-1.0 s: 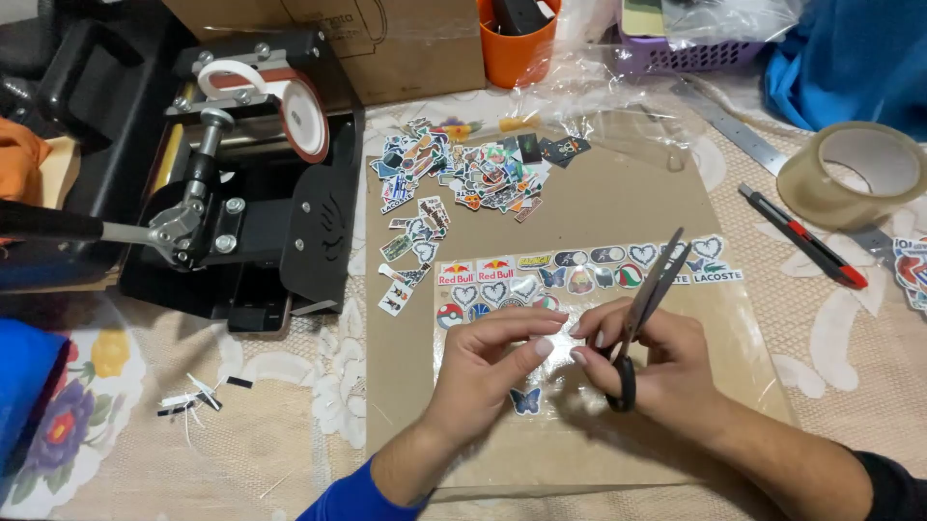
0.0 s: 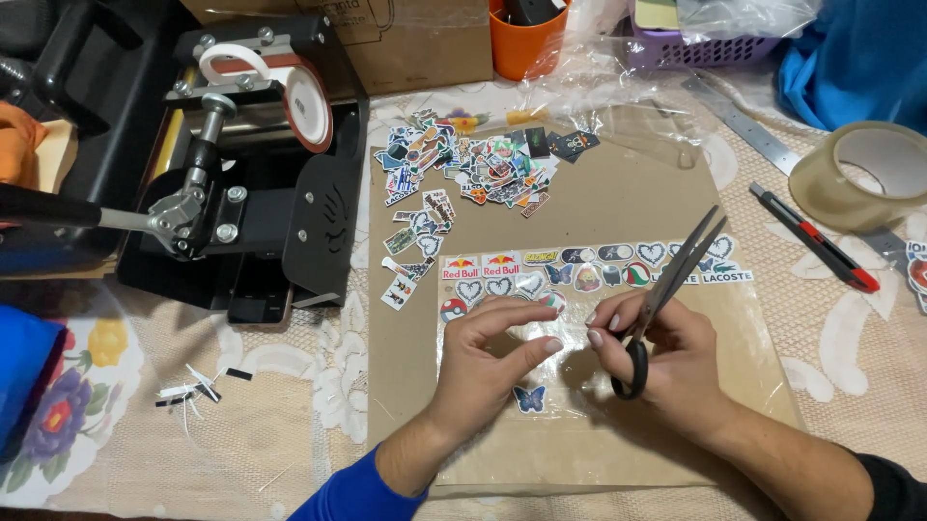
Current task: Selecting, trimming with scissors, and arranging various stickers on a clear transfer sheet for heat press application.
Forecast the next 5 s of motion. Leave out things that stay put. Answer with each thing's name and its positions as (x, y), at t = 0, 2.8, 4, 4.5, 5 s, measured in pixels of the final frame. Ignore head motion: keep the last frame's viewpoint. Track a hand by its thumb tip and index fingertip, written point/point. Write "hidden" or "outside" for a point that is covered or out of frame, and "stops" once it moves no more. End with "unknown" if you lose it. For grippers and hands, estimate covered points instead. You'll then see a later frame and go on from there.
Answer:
black-handled scissors: (649, 310) (602, 304) (599, 305) (594, 355) (585, 351)
small strip of clear tape: hidden hidden hidden (502, 303) (547, 304)
right hand: (596, 334)/(619, 339) (566, 329)/(579, 318) (566, 336)/(578, 327) (556, 379)/(579, 363) (553, 385)/(577, 365)

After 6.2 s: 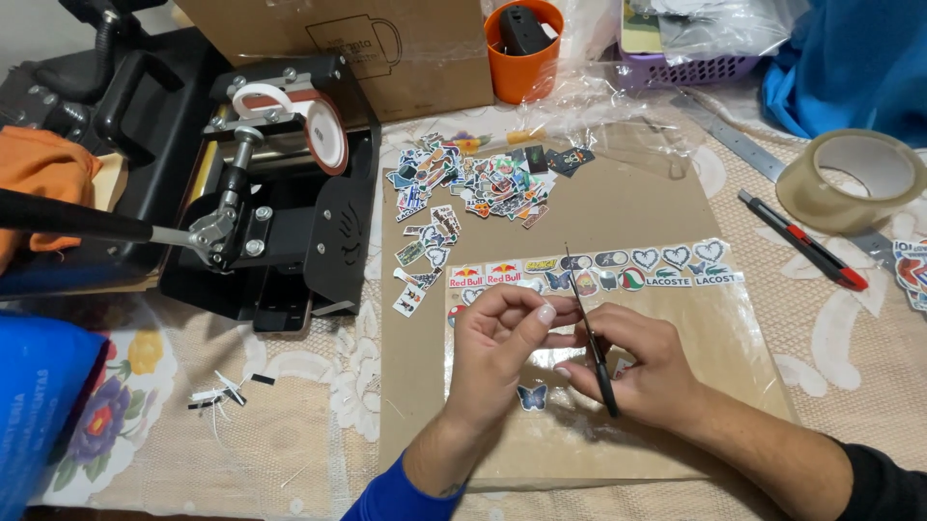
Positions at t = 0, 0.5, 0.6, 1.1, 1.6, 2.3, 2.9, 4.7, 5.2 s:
black-handled scissors: (588, 333) (587, 332) (586, 332) (594, 328) (590, 328) (566, 313) (563, 312) (604, 194) (604, 194)
small strip of clear tape: (562, 308) (563, 307) (562, 307) (557, 305) (558, 304) (549, 285) (533, 279) hidden hidden
left hand: (550, 312)/(546, 309) (549, 310)/(547, 307) (549, 309)/(547, 306) (543, 304)/(554, 303) (543, 306)/(549, 302) (550, 301)/(549, 288) (540, 298)/(533, 273) unknown
right hand: (559, 369)/(580, 349) (559, 368)/(583, 352) (562, 365)/(585, 352) (567, 359)/(585, 349) (565, 356)/(588, 352) (562, 338)/(573, 319) (565, 344)/(571, 310) (72, 486)/outside (518, 369)/(508, 348)

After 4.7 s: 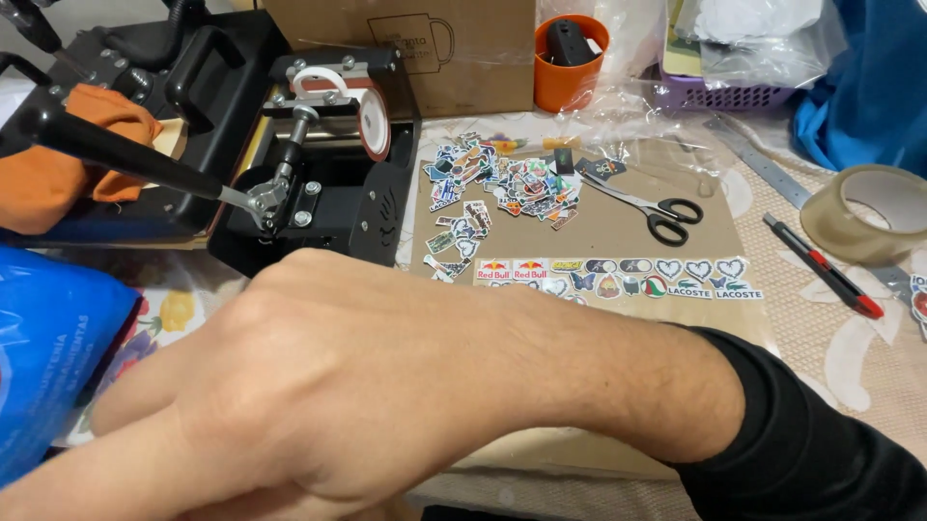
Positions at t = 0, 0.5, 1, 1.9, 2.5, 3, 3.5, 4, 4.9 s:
blue butterfly sticker: (558, 395) (558, 395) (554, 397) (557, 395) (555, 391) (584, 346) (581, 365) (584, 368) (584, 382)
right hand: (240, 387)/(132, 387) (562, 358)/(551, 338) (565, 404)/(567, 387) (557, 412)/(549, 374) (554, 385)/(554, 371) (591, 349)/(581, 344) (601, 367)/(597, 366) (610, 372)/(597, 370) (602, 380)/(591, 375)

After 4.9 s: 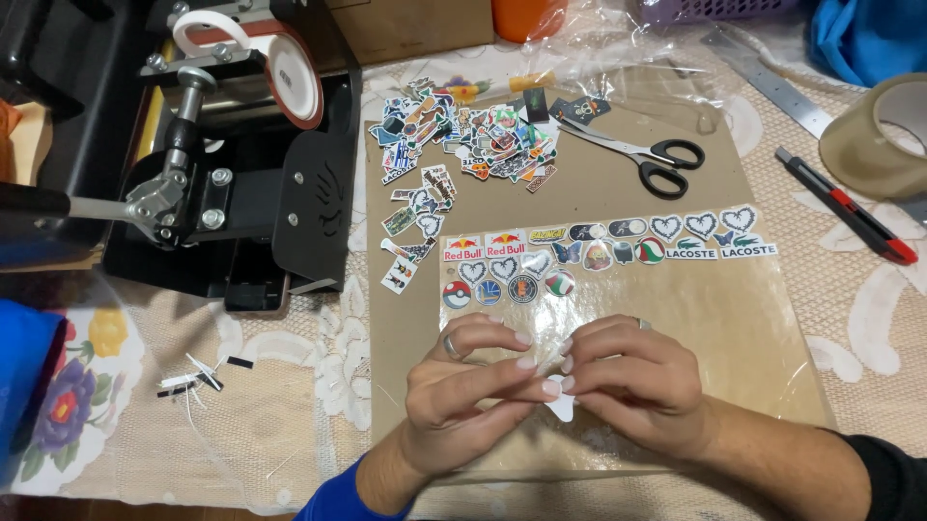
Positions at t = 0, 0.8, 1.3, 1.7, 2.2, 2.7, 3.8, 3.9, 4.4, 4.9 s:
black-handled scissors: (640, 155) (640, 155) (640, 155) (640, 155) (640, 155) (640, 155) (640, 155) (640, 155) (626, 150) (660, 159)
blue butterfly sticker: (559, 397) (605, 282) (594, 278) (594, 276) (591, 274) stops
left hand: (540, 391)/(529, 364) (538, 340)/(518, 266) (586, 346)/(571, 248) (599, 358)/(575, 250) (594, 353)/(563, 246) (596, 355)/(568, 248) (556, 301)/(560, 294) (556, 301)/(557, 293) (539, 297)/(540, 289) (528, 291)/(531, 280)
right hand: (580, 391)/(567, 384) (626, 278)/(615, 261) (604, 274)/(612, 239) (605, 272)/(614, 240) (606, 272)/(616, 242) (600, 273)/(615, 242) (589, 301)/(586, 283) (617, 267)/(610, 251) (662, 174)/(633, 153) (657, 218)/(660, 175)

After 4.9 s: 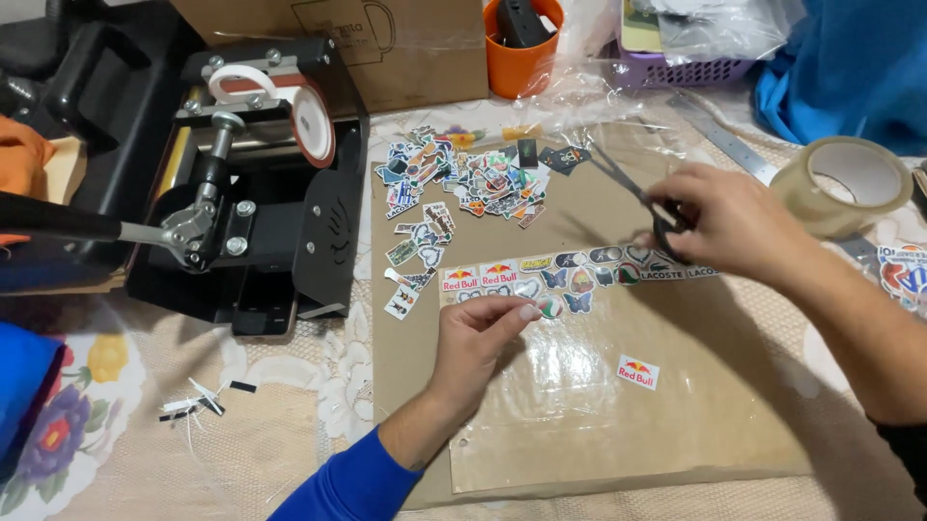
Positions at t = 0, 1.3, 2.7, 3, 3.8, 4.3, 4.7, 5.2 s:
black-handled scissors: (645, 200) (594, 346) (615, 198) stops
Red Bull sticker: (637, 372) hidden (632, 375) (630, 375) (590, 358) (618, 379) (624, 382) (635, 382)
left hand: (533, 311)/(535, 302) (546, 333)/(536, 308) (563, 347)/(577, 323) (568, 352)/(581, 323) (540, 351)/(559, 307) (594, 390)/(582, 370) (576, 384)/(594, 365) (569, 387)/(582, 341)
right hand: (643, 250)/(644, 214) (600, 364)/(611, 352) (643, 402)/(648, 376) (639, 391)/(646, 376) (612, 361)/(598, 359) (641, 387)/(628, 378) (645, 382)/(632, 379) (649, 377)/(638, 375)

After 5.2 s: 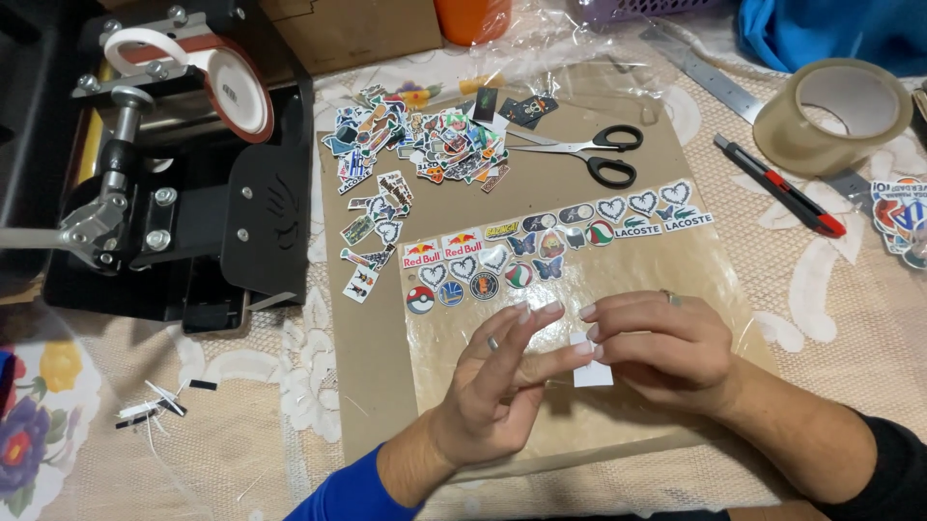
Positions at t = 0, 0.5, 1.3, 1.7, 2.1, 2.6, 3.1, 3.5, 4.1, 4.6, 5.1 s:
Red Bull sticker: (591, 362) (587, 360) (605, 267) (586, 265) (585, 262) (585, 258) (580, 262) hidden hidden hidden (500, 264)
white heart sticker: (387, 232) (387, 232) (387, 232) (387, 232) (387, 232) (387, 232) (387, 232) (379, 231) (392, 226) (396, 278) (420, 364)
left hand: (530, 366)/(533, 320) (539, 368)/(520, 317) (552, 344)/(513, 261) (552, 325)/(545, 229) (560, 314)/(555, 231) (566, 315)/(563, 237) (494, 286)/(497, 239) (287, 261)/(278, 249) (218, 281)/(215, 260) (315, 292)/(315, 264) (399, 376)/(390, 363)
right hand: (609, 352)/(599, 350) (608, 347)/(593, 346) (623, 265)/(612, 258) (591, 262)/(588, 224) (588, 259)/(588, 219) (587, 261)/(592, 221) (587, 260)/(594, 241) (388, 229)/(382, 228) (399, 235)/(387, 223) (399, 286)/(396, 281) (436, 361)/(428, 359)

